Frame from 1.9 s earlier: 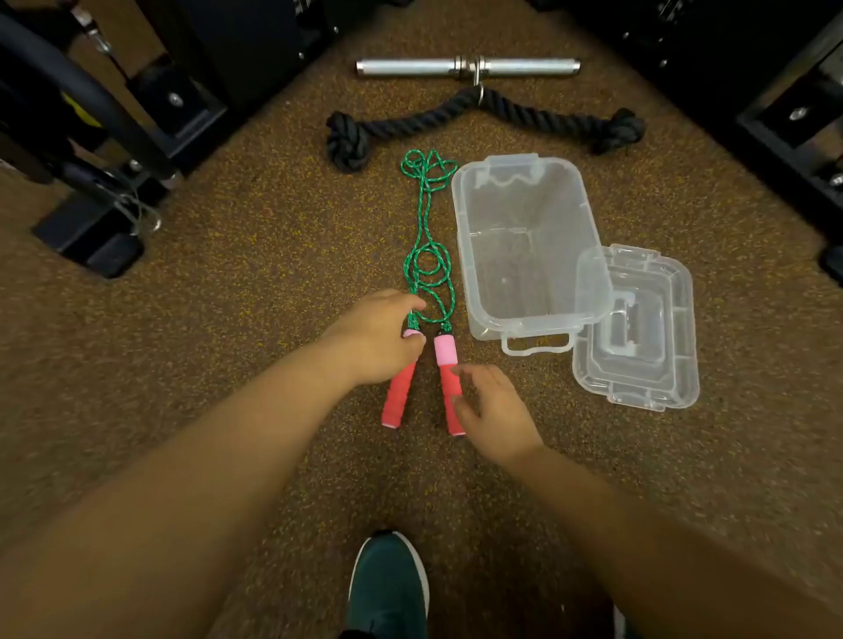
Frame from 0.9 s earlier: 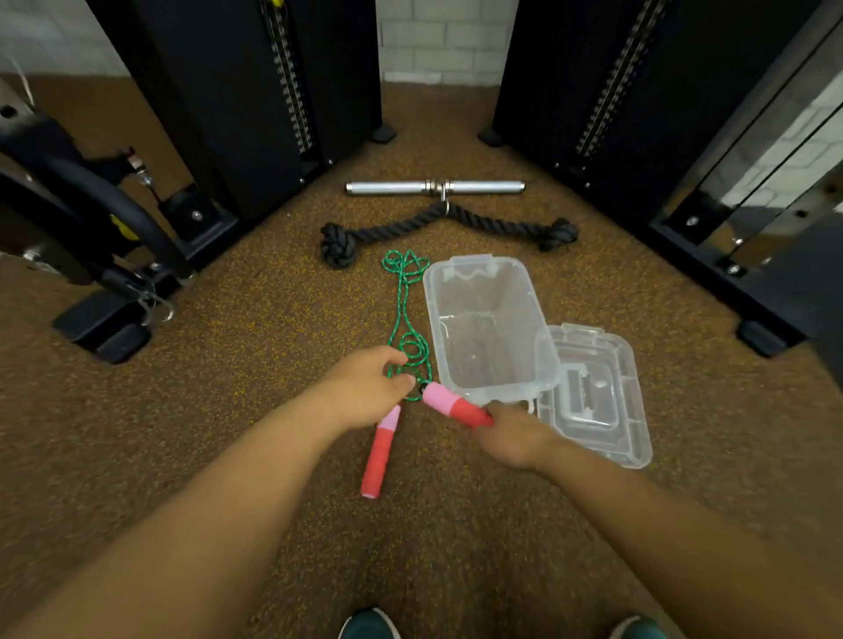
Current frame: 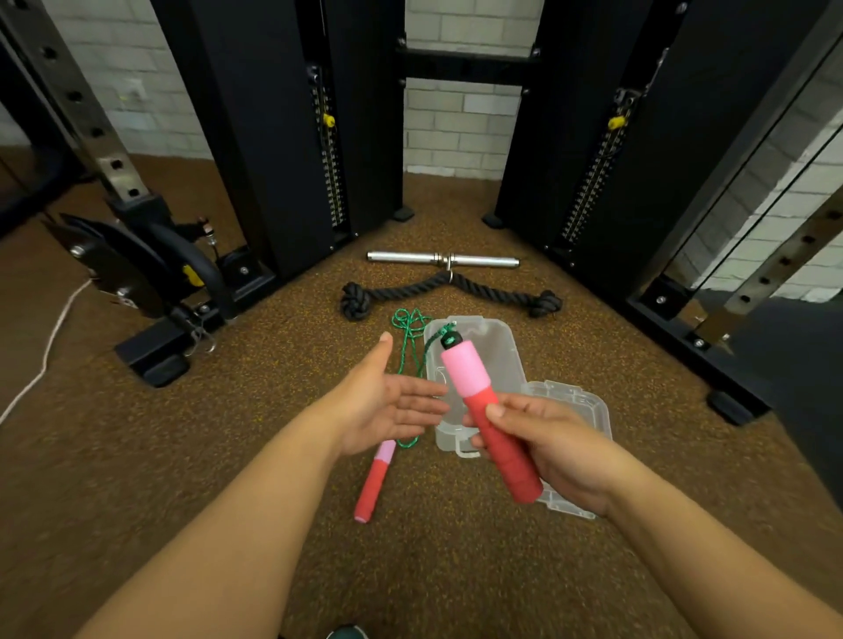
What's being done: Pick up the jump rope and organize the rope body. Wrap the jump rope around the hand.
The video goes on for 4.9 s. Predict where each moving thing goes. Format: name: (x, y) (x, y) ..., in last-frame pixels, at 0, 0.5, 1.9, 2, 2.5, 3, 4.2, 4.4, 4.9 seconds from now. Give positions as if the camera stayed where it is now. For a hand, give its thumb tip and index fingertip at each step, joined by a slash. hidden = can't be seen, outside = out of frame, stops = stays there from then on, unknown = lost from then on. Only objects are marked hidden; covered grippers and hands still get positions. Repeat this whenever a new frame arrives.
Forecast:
green jump rope with pink and red handles: (450, 362) (428, 409) (438, 397) (436, 396) (444, 424) (441, 392) (388, 374) (385, 374) (456, 412)
left hand: (392, 335)/(448, 398) (432, 316)/(483, 334) (428, 313)/(469, 315) (429, 312)/(467, 317) (501, 371)/(512, 412) (456, 299)/(481, 317) (378, 270)/(381, 304) (372, 268)/(377, 302) (495, 325)/(490, 360)
right hand: (481, 412)/(463, 406) (465, 472)/(442, 467) (470, 433)/(465, 447) (461, 436)/(481, 456) (528, 336)/(514, 359) (514, 359)/(493, 365) (638, 312)/(616, 325) (624, 335)/(610, 332) (499, 373)/(472, 352)

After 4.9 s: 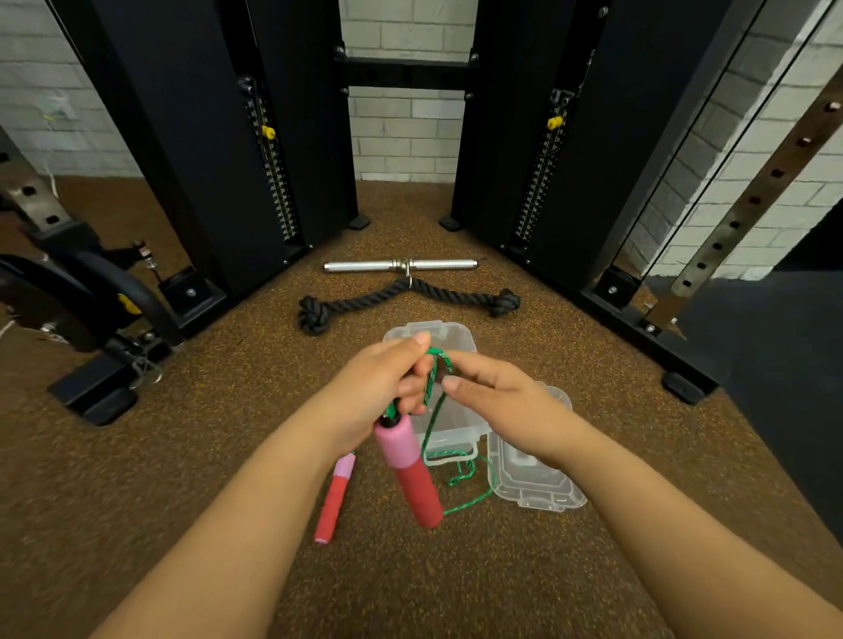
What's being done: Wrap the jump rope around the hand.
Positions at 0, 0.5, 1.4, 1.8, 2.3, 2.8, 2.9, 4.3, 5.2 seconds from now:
green jump rope with pink and red handles: (398, 428) (412, 395) (401, 408) (415, 401) (414, 388) (403, 369) (407, 380) (404, 385) (346, 368)
left hand: (431, 335)/(427, 372) (403, 321)/(443, 316) (434, 368)/(433, 374) (425, 326)/(438, 347) (425, 314)/(453, 313) (406, 320)/(440, 328) (418, 337)/(446, 348) (424, 346)/(441, 357) (337, 289)/(357, 305)
right hand: (440, 383)/(413, 363) (439, 395)/(436, 419) (442, 380)/(440, 391) (453, 360)/(438, 373) (455, 368)/(441, 382) (420, 401)/(411, 408) (442, 363)/(432, 379) (447, 348)/(428, 367) (491, 352)/(480, 365)

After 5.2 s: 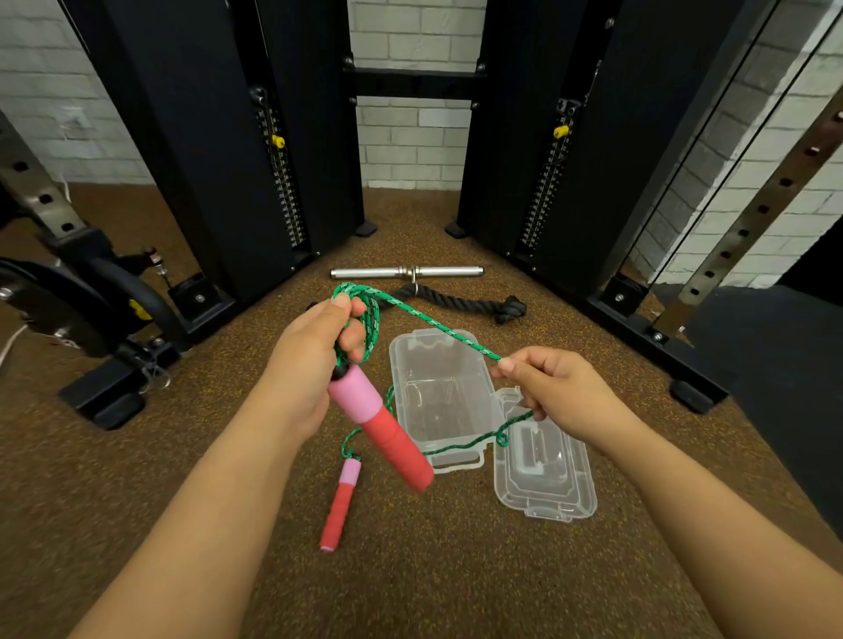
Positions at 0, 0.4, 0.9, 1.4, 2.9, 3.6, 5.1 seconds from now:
green jump rope with pink and red handles: (356, 375) (400, 417) (407, 395) (403, 394) (352, 385) (402, 418) (393, 413)
left hand: (348, 297)/(368, 313) (435, 342)/(445, 371) (411, 329)/(456, 340) (431, 343)/(445, 349) (355, 312)/(369, 328) (432, 353)/(443, 375) (417, 329)/(442, 365)
right hand: (500, 360)/(489, 374) (451, 385)/(434, 334) (462, 382)/(442, 381) (431, 393)/(423, 406) (460, 388)/(448, 389) (444, 407)/(427, 364) (488, 333)/(469, 363)

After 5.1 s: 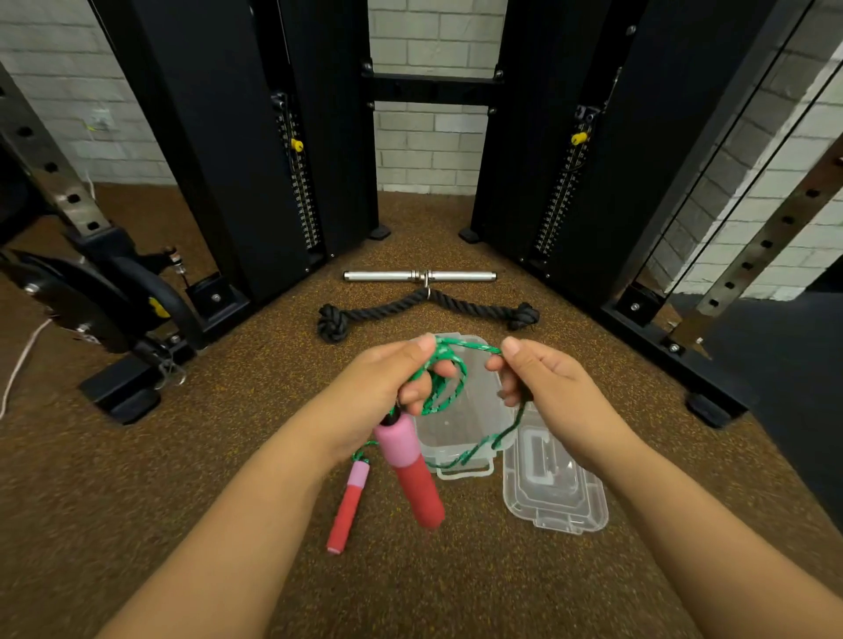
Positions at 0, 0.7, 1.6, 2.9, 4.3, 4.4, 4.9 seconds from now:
green jump rope with pink and red handles: (406, 419) (360, 384) (410, 401) (407, 381) (431, 415) (430, 400) (403, 384)
left hand: (432, 335)/(456, 373) (335, 294)/(368, 315) (406, 312)/(448, 334) (389, 306)/(440, 319) (443, 338)/(466, 371) (428, 327)/(479, 344) (385, 313)/(429, 318)
right hand: (503, 341)/(483, 370) (517, 348)/(510, 386) (472, 388)/(463, 412) (450, 402)/(451, 430) (456, 372)/(451, 395) (468, 371)/(456, 394) (469, 395)/(462, 392)

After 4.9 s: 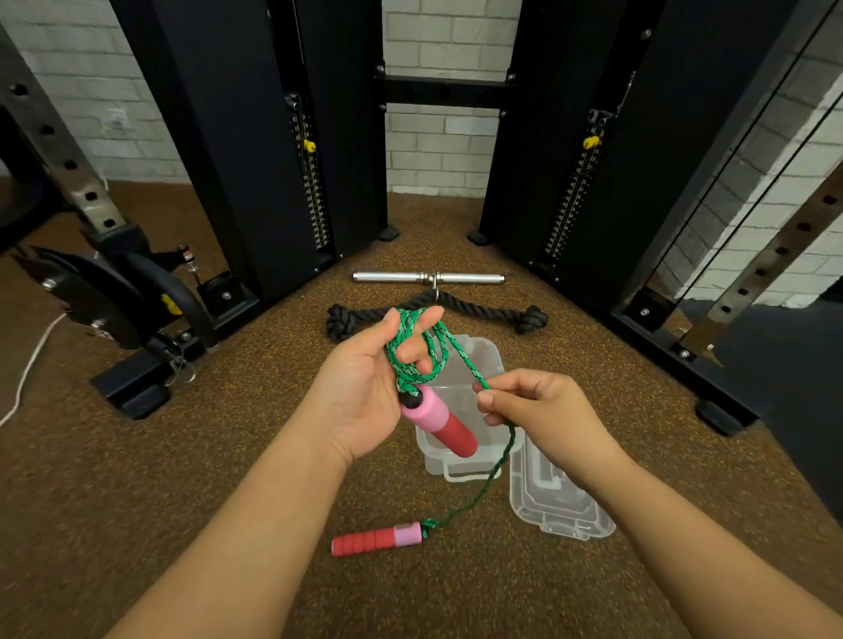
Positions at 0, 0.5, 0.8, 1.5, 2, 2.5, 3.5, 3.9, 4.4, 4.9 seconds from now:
green jump rope with pink and red handles: (416, 385) (410, 378) (399, 371) (419, 427) (411, 373) (471, 371) (405, 357) (416, 340) (467, 429) (470, 417)
left hand: (400, 314)/(444, 319) (387, 310)/(430, 313) (374, 304)/(436, 313) (456, 366)/(464, 394) (392, 303)/(435, 309) (465, 354)/(473, 407) (368, 294)/(413, 299) (436, 344)/(440, 375) (487, 351)/(478, 390) (487, 398)/(499, 393)
right hand: (482, 397)/(474, 394) (476, 399)/(457, 402) (426, 443)/(434, 452) (486, 365)/(467, 372) (466, 409)/(447, 421) (484, 366)/(477, 386) (499, 375)/(491, 412) (438, 424)/(430, 443) (478, 399)/(466, 365) (480, 390)/(464, 395)

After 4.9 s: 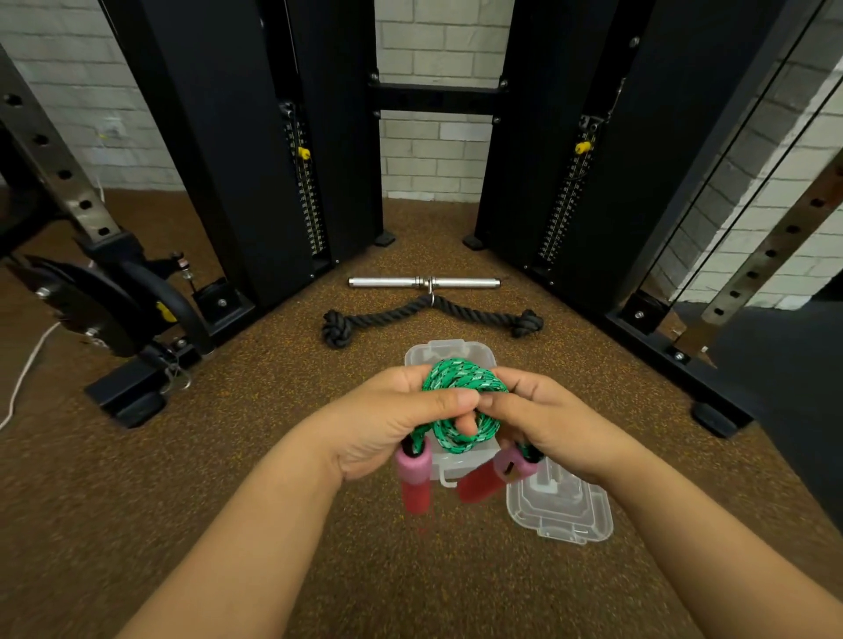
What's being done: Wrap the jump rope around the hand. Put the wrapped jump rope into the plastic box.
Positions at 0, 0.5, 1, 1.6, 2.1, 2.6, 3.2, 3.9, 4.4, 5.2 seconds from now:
green jump rope with pink and red handles: (461, 422) (417, 384) (411, 344) (461, 411) (466, 404) (454, 405) (446, 377) (458, 396) (447, 416) (454, 408)
left hand: (477, 403)/(489, 398) (402, 314)/(416, 338) (428, 345)/(435, 353) (463, 430)/(482, 411) (463, 400)/(465, 371) (439, 370)/(442, 347) (434, 342)/(430, 330) (457, 373)/(458, 368) (439, 394)/(441, 393) (465, 403)/(441, 394)
right hand: (471, 396)/(455, 400) (468, 409)/(458, 410) (445, 445)/(426, 405) (476, 430)/(450, 353) (468, 410)/(465, 399) (443, 459)/(433, 430) (445, 452)/(434, 430) (464, 410)/(466, 399) (461, 424)/(470, 409) (475, 409)/(471, 399)

